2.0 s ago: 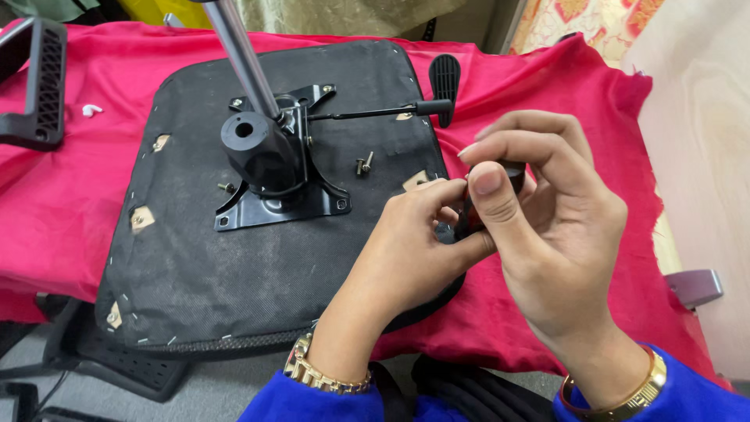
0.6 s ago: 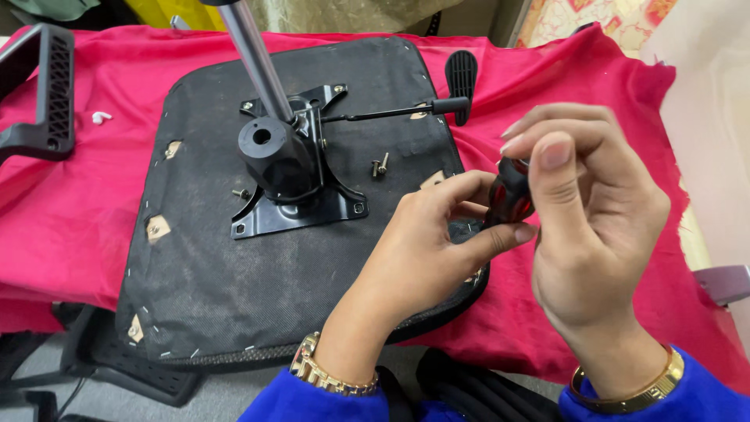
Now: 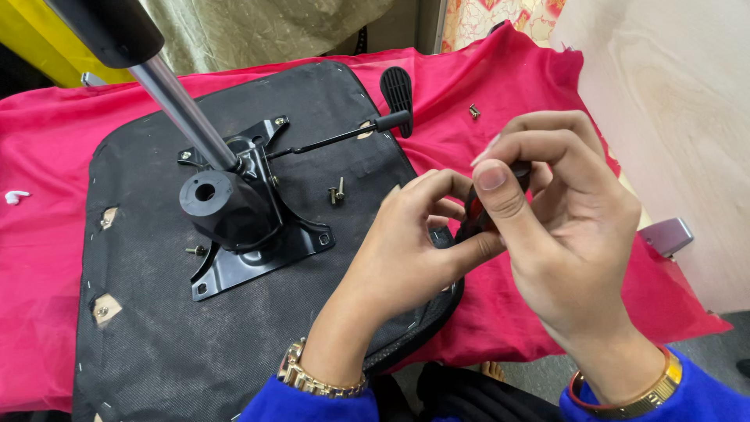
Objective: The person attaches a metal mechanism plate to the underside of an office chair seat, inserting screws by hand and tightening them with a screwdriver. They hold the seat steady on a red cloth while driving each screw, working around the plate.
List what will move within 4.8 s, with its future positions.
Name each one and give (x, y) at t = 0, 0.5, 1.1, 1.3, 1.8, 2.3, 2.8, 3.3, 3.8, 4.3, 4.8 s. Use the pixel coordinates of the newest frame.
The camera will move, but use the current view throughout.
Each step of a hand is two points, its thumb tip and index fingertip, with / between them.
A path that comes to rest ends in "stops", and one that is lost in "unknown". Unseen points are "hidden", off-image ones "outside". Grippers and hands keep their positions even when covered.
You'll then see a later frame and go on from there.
red and black screwdriver: (478, 211) (492, 188) (500, 178) (511, 163) (488, 170) (468, 186) (483, 187) (500, 187) (485, 194) (469, 197) (471, 200)
left hand: (505, 243)/(483, 205) (528, 215)/(499, 167) (541, 185)/(496, 151) (520, 186)/(489, 139) (521, 186)/(480, 136) (496, 213)/(480, 155) (521, 200)/(495, 145) (538, 195)/(488, 147) (526, 206)/(500, 165) (504, 218)/(478, 170) (511, 221)/(473, 178)
right hand: (488, 160)/(485, 156) (498, 155)/(487, 134) (514, 144)/(511, 126) (545, 123)/(513, 112) (520, 129)/(499, 112) (499, 147)/(473, 144) (495, 170)/(498, 128) (539, 142)/(506, 127) (480, 158)/(483, 142) (478, 147)/(468, 137) (490, 158)/(469, 149)

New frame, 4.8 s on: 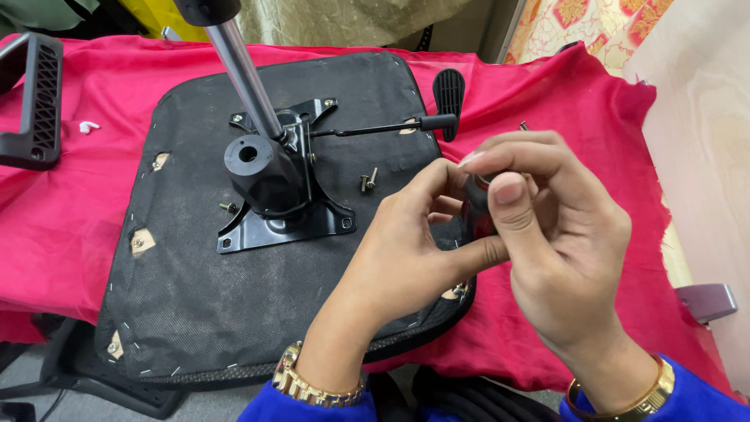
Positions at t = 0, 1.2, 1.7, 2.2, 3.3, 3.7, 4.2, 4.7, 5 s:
red and black screwdriver: (478, 216) (531, 199) (508, 201) (488, 215) (550, 212) (534, 219) (504, 213) (484, 211) (503, 215)
left hand: (515, 244)/(487, 195) (561, 222)/(518, 166) (535, 226)/(507, 177) (519, 243)/(502, 188) (568, 237)/(523, 178) (563, 245)/(522, 183) (535, 239)/(496, 169) (523, 239)/(502, 194) (532, 235)/(517, 185)
right hand: (501, 178)/(484, 165) (594, 163)/(546, 150) (553, 155)/(515, 153) (517, 191)/(501, 170) (612, 177)/(561, 156) (593, 192)/(548, 168) (546, 168)/(509, 157) (517, 172)/(486, 154) (503, 196)/(517, 156)

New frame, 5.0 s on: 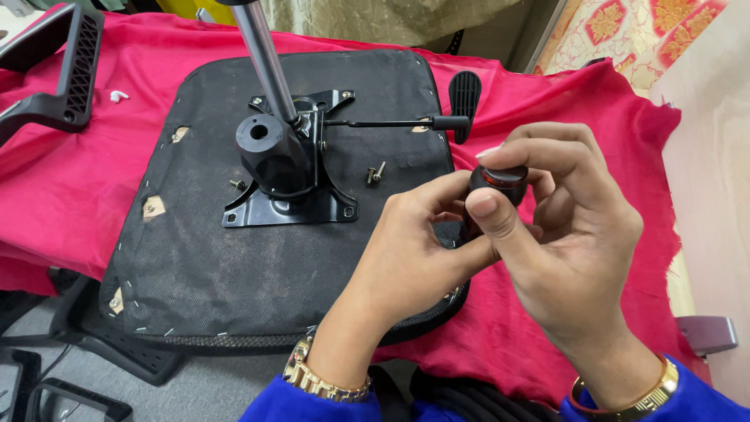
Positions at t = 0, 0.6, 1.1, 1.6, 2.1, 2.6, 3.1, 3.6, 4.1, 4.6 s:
red and black screwdriver: (483, 211) (510, 235) (509, 247) (502, 230) (515, 230) (609, 189) (632, 218) (627, 211) (502, 184) (437, 179)
long silver screw: (451, 287) (456, 284) (459, 282) (461, 286) (455, 286) (383, 260) (377, 236) (372, 243) stops
left hand: (512, 235)/(504, 185) (500, 295)/(472, 238) (467, 292)/(464, 273) (473, 294)/(458, 288) (476, 294)/(449, 292) (402, 241)/(396, 240) (393, 254)/(399, 231) (279, 134)/(243, 117) outside outside
right hand: (478, 188)/(497, 152) (525, 207)/(529, 173) (531, 218)/(535, 197) (546, 190)/(540, 164) (571, 202)/(560, 168) (642, 162)/(720, 122) (653, 180)/(691, 150) (635, 168)/(679, 139) (511, 154)/(550, 115) (419, 190)/(428, 153)

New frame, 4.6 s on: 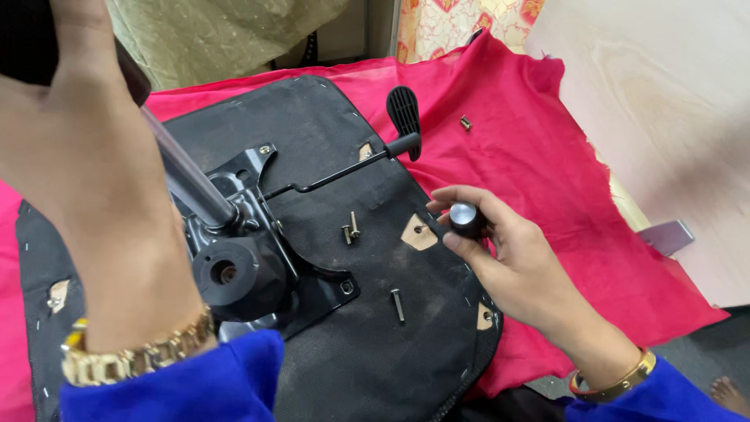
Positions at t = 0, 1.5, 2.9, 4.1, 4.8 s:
red and black screwdriver: (457, 223) (377, 80) (359, 72) (384, 70) (382, 68)
left hand: (72, 18)/(72, 11) (372, 129)/(373, 112) (385, 108)/(376, 113) (396, 118)/(377, 116) (396, 110)/(388, 103)
right hand: (442, 241)/(434, 197) (357, 60)/(363, 27) outside/(347, 16) outside/(386, 16) outside/(372, 21)

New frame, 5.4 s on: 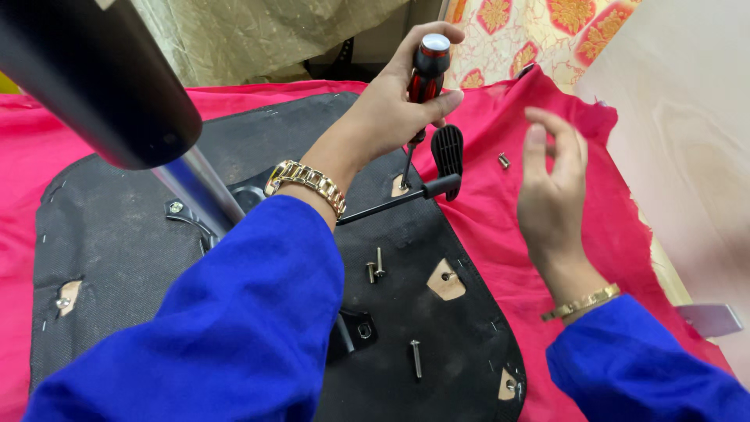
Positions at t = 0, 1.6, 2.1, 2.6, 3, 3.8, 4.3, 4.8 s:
red and black screwdriver: (423, 91) hidden hidden (407, 100) (412, 106) (429, 105) (445, 99) (440, 100)
right hand: (529, 137)/(527, 124) (480, 253)/(486, 223) (483, 252)/(488, 224) (482, 252)/(489, 224) (485, 251)/(490, 223) (487, 253)/(491, 224) (495, 235)/(496, 218) (466, 83)/(462, 21)

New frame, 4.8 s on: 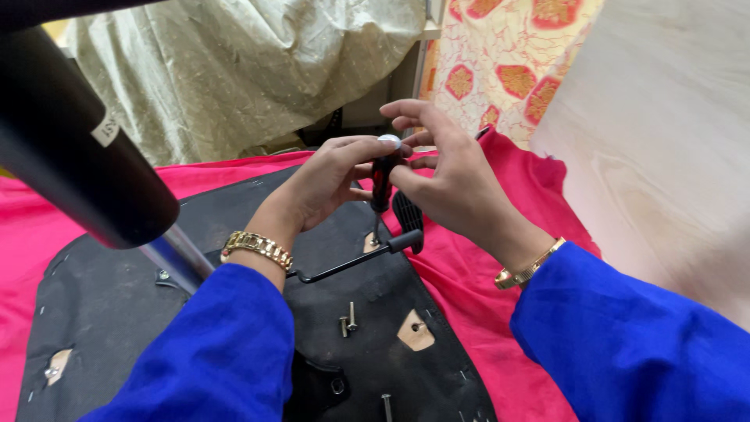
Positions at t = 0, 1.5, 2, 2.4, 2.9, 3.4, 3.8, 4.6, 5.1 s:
red and black screwdriver: (383, 181) (379, 192) (381, 191) (375, 191) (368, 205) (365, 207) (368, 209) (364, 202) (359, 211)
left hand: (386, 142)/(404, 151) (377, 127)/(408, 151) (387, 134)/(404, 161) (393, 151)/(407, 169) (397, 177)/(410, 170) (392, 169)/(410, 168) (394, 165)/(407, 165) (392, 173)/(406, 167) (407, 177)/(417, 184)
right hand: (400, 168)/(391, 120) (380, 160)/(384, 139) (370, 165)/(387, 136) (384, 157)/(375, 132) (366, 183)/(364, 154) (368, 180)/(361, 147) (364, 180)/(369, 150) (367, 181)/(362, 144) (364, 182)/(356, 154)

